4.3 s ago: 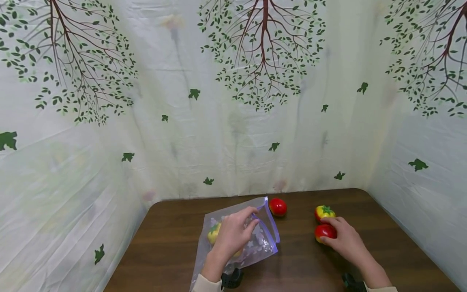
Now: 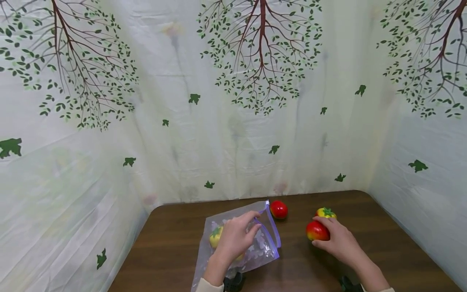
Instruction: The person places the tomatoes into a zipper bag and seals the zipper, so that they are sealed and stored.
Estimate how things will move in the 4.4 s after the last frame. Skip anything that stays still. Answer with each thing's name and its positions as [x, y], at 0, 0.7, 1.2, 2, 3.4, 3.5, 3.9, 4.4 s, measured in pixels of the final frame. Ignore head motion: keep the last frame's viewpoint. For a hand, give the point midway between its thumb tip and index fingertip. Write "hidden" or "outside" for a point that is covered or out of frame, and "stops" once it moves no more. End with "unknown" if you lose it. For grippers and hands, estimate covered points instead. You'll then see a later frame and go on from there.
red and yellow tomato: [317, 231] [313, 227] [308, 224] [297, 220] [275, 220] [274, 220] [270, 222] [267, 224]
right hand: [304, 231] [300, 226] [295, 223] [284, 219] [264, 219] [263, 219] [260, 221] [259, 220]

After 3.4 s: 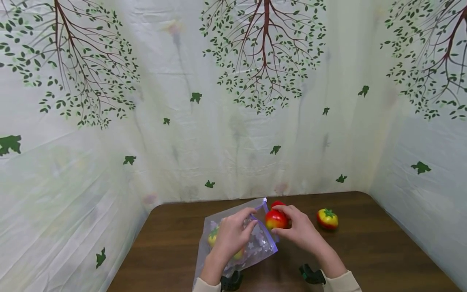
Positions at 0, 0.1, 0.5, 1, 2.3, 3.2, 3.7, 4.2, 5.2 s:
red and yellow tomato: [277, 221] [276, 221] [272, 223] [269, 225] [253, 245] stops
right hand: [265, 220] [264, 220] [262, 221] [260, 221] [260, 221] [269, 215] [276, 211] [288, 211] [314, 212]

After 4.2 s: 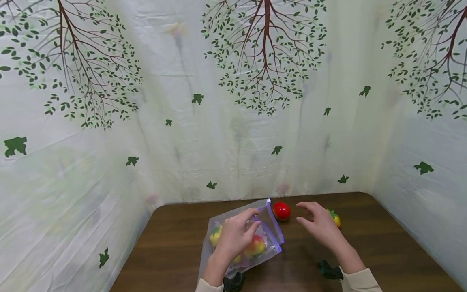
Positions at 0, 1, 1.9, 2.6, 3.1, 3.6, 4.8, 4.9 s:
yellow and red tomato with green stem: [332, 219] [329, 217] [329, 218] [329, 219] [329, 220] [329, 218] [325, 213] [324, 213]
right hand: [289, 212] [316, 212] [319, 215] [319, 218] [319, 218] [319, 216] [315, 211] [314, 211]

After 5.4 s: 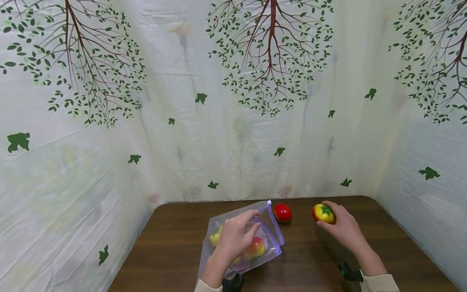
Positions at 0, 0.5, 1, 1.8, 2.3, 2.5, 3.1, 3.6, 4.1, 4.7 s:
yellow and red tomato with green stem: [323, 214] [320, 213] [316, 212] [308, 213] [300, 214] [298, 215] [285, 222] [278, 225] [275, 229] [271, 230]
right hand: [313, 211] [309, 210] [306, 210] [298, 212] [290, 213] [287, 214] [275, 220] [270, 223] [266, 226] [264, 225]

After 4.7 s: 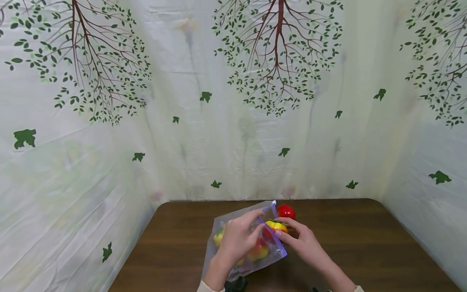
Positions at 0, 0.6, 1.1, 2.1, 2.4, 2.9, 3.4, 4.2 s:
yellow and red tomato with green stem: [275, 231] [273, 234] [263, 230] hidden hidden hidden hidden hidden
right hand: [268, 227] [267, 229] [268, 225] [267, 226] [271, 225] [273, 225] [277, 223] [285, 209]

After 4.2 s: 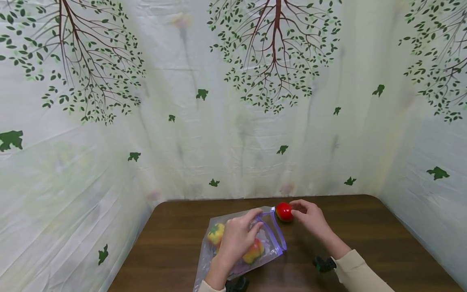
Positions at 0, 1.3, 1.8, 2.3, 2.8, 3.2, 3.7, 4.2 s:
glossy red tomato: [284, 212] [285, 210] [285, 211] [284, 211] [285, 211] [284, 210] [288, 205] [290, 202]
right hand: [284, 207] [274, 207] [274, 208] [274, 207] [275, 208] [274, 206] [278, 202] [280, 199]

